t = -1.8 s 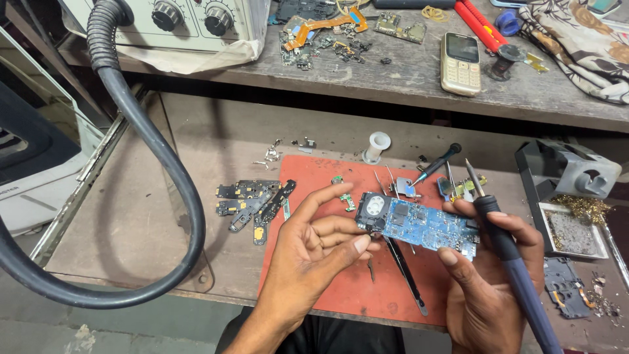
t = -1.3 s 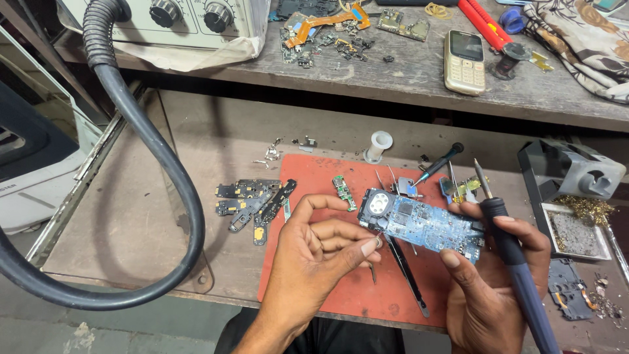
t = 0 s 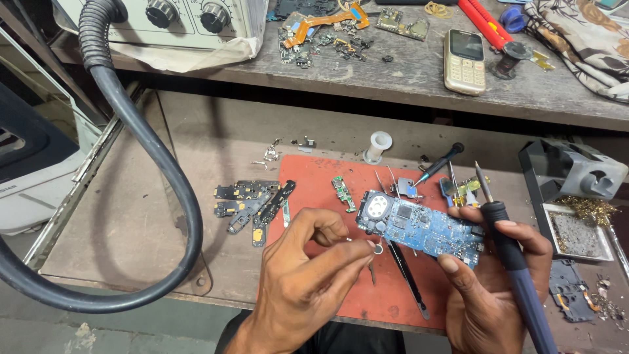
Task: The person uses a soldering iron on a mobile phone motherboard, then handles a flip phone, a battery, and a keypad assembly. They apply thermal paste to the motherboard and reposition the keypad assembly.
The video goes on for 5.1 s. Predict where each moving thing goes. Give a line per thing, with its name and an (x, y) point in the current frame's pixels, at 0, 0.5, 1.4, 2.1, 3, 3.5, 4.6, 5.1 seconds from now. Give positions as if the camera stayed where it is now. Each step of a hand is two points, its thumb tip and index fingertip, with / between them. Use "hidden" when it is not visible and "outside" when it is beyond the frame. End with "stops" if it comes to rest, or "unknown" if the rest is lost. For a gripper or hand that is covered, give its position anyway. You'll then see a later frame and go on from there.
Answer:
left hand: (369, 258)/(366, 241) (375, 255)/(379, 240) (373, 237)/(367, 208) (371, 237)/(367, 192) (349, 233)/(356, 193) (361, 252)/(359, 219) (364, 244)/(366, 226) (364, 241)/(360, 190)

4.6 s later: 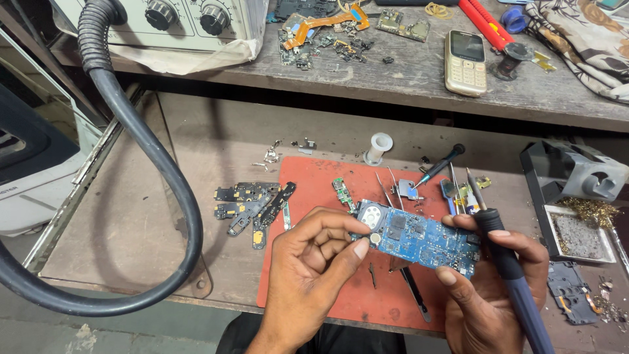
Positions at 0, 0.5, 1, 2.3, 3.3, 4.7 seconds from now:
left hand: (365, 247)/(367, 229) (365, 244)/(360, 193) (362, 238)/(357, 194) (358, 257)/(364, 237) (342, 259)/(366, 237) (350, 249)/(357, 237)
right hand: (439, 270)/(495, 239) (434, 268)/(492, 232) (432, 267)/(488, 230) (440, 264)/(487, 228) (440, 268)/(484, 230) (435, 271)/(490, 234)

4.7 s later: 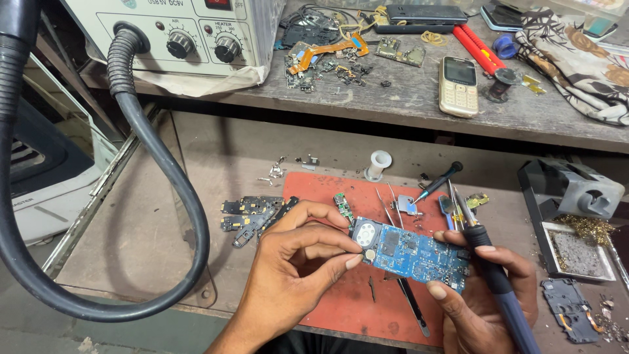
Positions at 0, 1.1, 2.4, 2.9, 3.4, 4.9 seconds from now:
soldering iron: (495, 276) (494, 277) (500, 281) (504, 283) (573, 290) (549, 290)
left hand: (351, 261)/(357, 249) (355, 254)/(358, 216) (383, 254)/(379, 214) (372, 239)/(384, 215) (369, 239)/(381, 212) (375, 239)/(386, 215)
right hand: (432, 284)/(483, 248) (430, 285)/(480, 249) (432, 287)/(485, 250) (437, 291)/(481, 248) (614, 293)/(562, 267) (590, 273)/(530, 236)

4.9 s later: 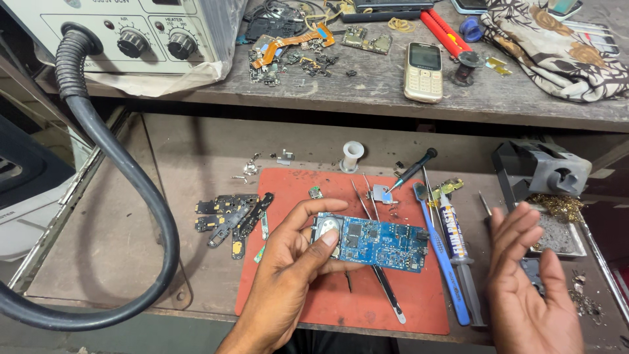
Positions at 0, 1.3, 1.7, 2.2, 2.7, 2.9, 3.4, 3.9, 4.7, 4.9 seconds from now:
blue phone motherboard with screen: (371, 242) (366, 244) (367, 243) (366, 260) (357, 259) (344, 261) (330, 262) (340, 251) (408, 170) (419, 113)
left hand: (334, 229)/(347, 204) (336, 238)/(332, 190) (325, 236)/(325, 195) (311, 262)/(319, 244) (308, 253)/(317, 218) (297, 247)/(303, 215) (287, 251)/(291, 208) (309, 243)/(319, 201) (350, 113)/(353, 106) (346, 76)/(334, 73)
right hand: (552, 248)/(496, 216) (421, 255)/(397, 237) (422, 259)/(400, 237) (386, 280)/(390, 245) (360, 284)/(381, 236) (345, 298)/(363, 243) (318, 295)/(348, 234) (322, 267)/(343, 217) (374, 180)/(395, 131) (384, 120)/(405, 73)

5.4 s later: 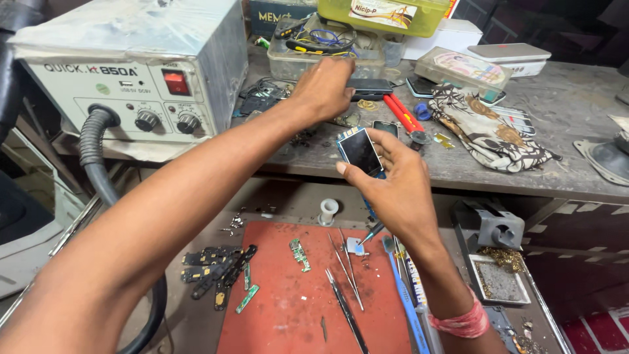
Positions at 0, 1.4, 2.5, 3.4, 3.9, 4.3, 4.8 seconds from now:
phone front housing with keypad: (366, 96) (366, 96) (362, 93) (352, 79) (344, 70) (344, 67) (352, 82)
dark phone back cover: (366, 86) (363, 51) (360, 74) (331, 39) (324, 27) (328, 26) (339, 34)
left hand: (353, 91)/(350, 73) (349, 76)/(340, 55) (347, 100)/(337, 89) (344, 68)/(344, 69) (342, 55)/(335, 55) (340, 51)/(330, 47) (354, 65)/(344, 61)
right hand: (341, 166)/(355, 135) (338, 169)/(350, 140) stops

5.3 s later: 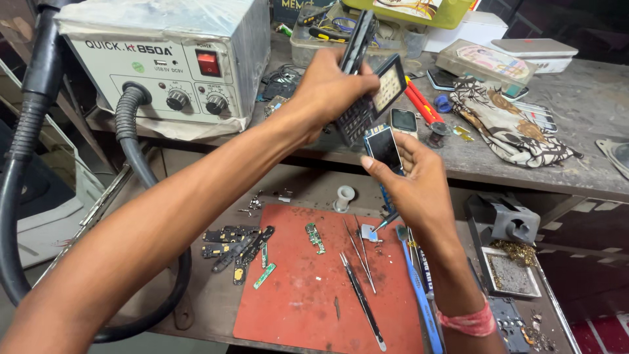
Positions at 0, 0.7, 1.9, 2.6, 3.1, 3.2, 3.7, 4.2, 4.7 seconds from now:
blue phone motherboard with screen: (386, 165) (356, 300) (364, 276) (380, 309) (381, 310) (378, 313) (376, 315) (376, 306) (377, 298)
phone front housing with keypad: (371, 100) (298, 276) (305, 269) (313, 285) (319, 296) stops
dark phone back cover: (356, 47) (269, 240) (290, 240) (333, 275) (286, 259) (285, 268) (282, 269) (279, 244) (259, 251)
left hand: (375, 83)/(370, 79) (296, 262)/(290, 259) (305, 259)/(296, 250) (331, 297)/(319, 268) (294, 274)/(288, 260) (296, 278)/(282, 256) (292, 291)/(266, 253) (292, 265)/(271, 233) (314, 285)/(320, 256)
right hand: (364, 162)/(370, 136) (329, 302)/(339, 268) (343, 273)/(358, 247) (357, 296)/(365, 275) (358, 298)/(371, 275) (355, 302)/(369, 275) (363, 301)/(375, 279) (379, 290)/(384, 269) (388, 284)/(389, 259)

